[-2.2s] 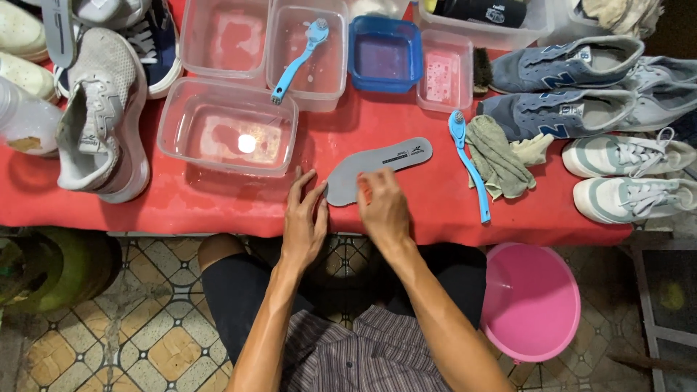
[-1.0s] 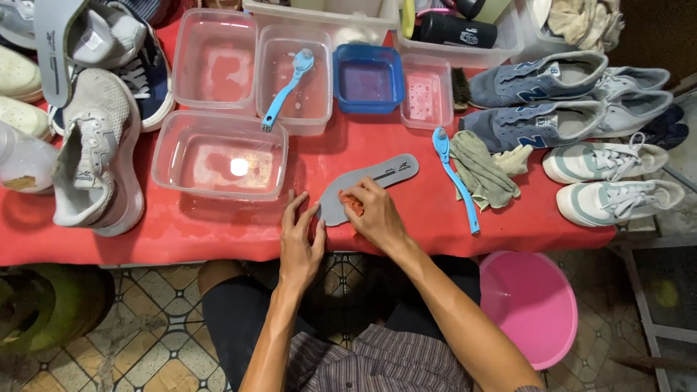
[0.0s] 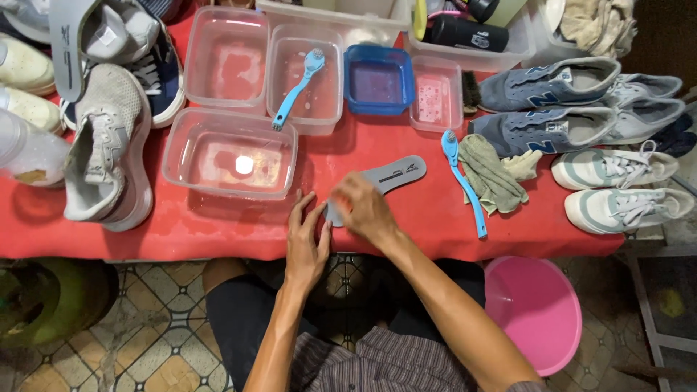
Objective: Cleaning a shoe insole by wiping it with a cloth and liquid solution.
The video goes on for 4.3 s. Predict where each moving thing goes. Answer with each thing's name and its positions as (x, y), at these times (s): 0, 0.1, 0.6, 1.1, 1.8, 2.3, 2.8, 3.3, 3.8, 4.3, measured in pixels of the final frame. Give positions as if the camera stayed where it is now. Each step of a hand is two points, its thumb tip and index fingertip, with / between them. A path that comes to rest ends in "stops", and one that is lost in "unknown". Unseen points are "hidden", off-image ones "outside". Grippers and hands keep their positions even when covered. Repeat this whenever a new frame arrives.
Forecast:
orange cloth: (342, 204) (346, 203) (338, 222) (341, 231) (376, 203) (368, 200) (355, 202) (338, 213) (365, 198) (409, 174)
right hand: (337, 199)/(333, 199) (338, 199)/(335, 198) (330, 221)/(326, 215) (333, 226)/(330, 222) (375, 201)/(372, 199) (364, 196)/(360, 196) (350, 200)/(348, 199) (330, 213)/(327, 207) (362, 190)/(359, 191) (407, 169)/(406, 169)

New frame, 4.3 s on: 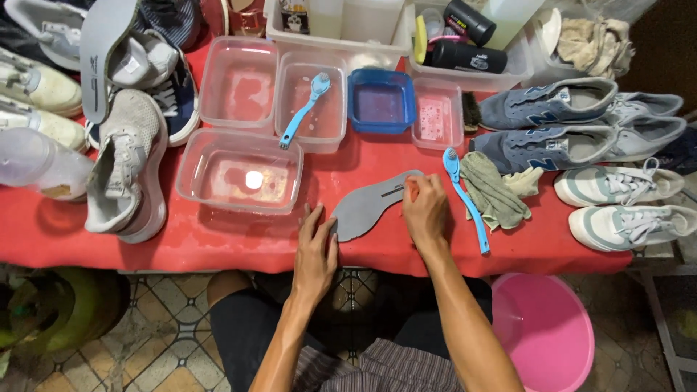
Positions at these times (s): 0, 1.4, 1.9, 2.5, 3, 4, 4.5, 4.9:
orange cloth: (412, 189) (408, 184) (419, 181) (378, 200) (362, 206) (389, 209) (410, 197) (420, 190)
left hand: (334, 237)/(335, 220) (364, 238)/(366, 235) (364, 237)/(367, 238) (366, 238)/(367, 241) (362, 248)/(364, 242) (360, 244)/(365, 238) stops
right hand: (410, 184)/(409, 184) (406, 181)/(402, 177) (415, 177)/(412, 176) (372, 202)/(369, 197) (353, 203)/(352, 200) (386, 207)/(381, 206) (404, 194)/(401, 193) (415, 185)/(410, 183)

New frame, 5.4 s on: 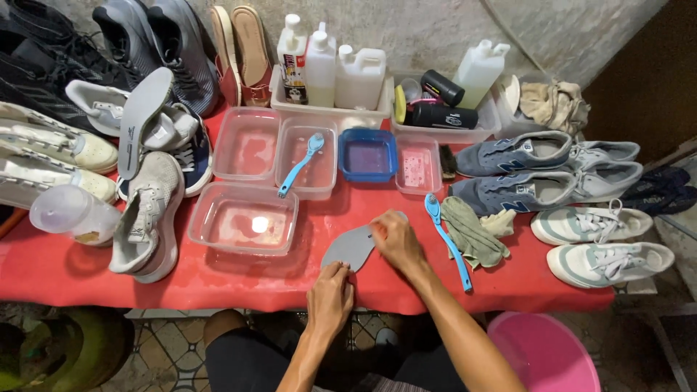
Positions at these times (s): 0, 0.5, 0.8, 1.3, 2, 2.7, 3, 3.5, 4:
grey shoe insole: (360, 241) (361, 237) (364, 243) (363, 244) (378, 231) (366, 311) (374, 325) (352, 309) (360, 324)
orange cloth: (380, 231) (359, 246) (472, 250) (553, 244) (547, 261) (537, 276) (433, 289) (359, 311) (382, 320)
left hand: (346, 283)/(348, 266) (349, 283)/(350, 268) (352, 279)/(353, 275) (361, 280)/(354, 279) (380, 251)/(379, 222) (343, 271)/(384, 270) (353, 293)/(395, 287) (332, 285)/(348, 270) (344, 289)/(350, 256)
right hand: (370, 224)/(373, 229) (355, 246)/(347, 242) (457, 244)/(457, 238) (531, 239)/(557, 223) (541, 306)/(548, 296) (558, 284)/(554, 275) (453, 287)/(465, 259) (346, 324)/(346, 289) (379, 317)/(373, 295)

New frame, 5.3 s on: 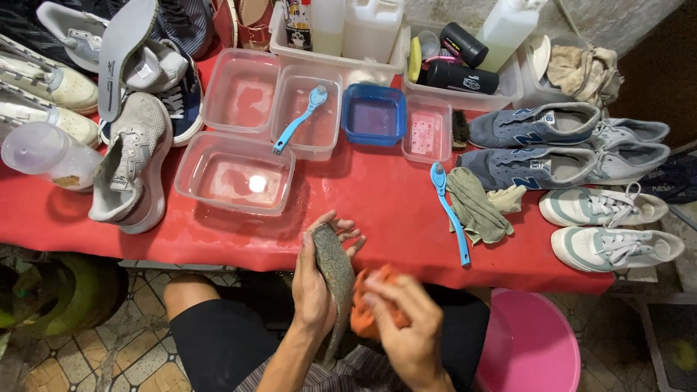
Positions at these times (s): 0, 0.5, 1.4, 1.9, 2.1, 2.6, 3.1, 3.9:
grey shoe insole: (337, 283) (335, 269) (361, 294) (345, 281) (333, 278) (342, 266) (339, 270) (312, 253)
orange cloth: (376, 302) (344, 267) (393, 303) (393, 297) (427, 291) (350, 277) (352, 310) (386, 306)
left hand: (306, 235)/(335, 215) (313, 243)/(341, 231) (333, 243)/(364, 231) (328, 264)/(346, 244) (313, 262)/(351, 249) (327, 263)/(358, 256) (321, 259)/(347, 252) (291, 245)/(323, 227)
right hand: (366, 297)/(366, 284) (340, 293)/(329, 269) (370, 296)/(370, 296) (412, 275)/(405, 261) (451, 271)/(444, 252) (341, 289)/(342, 260) (347, 328)/(341, 306) (386, 304)/(389, 285)

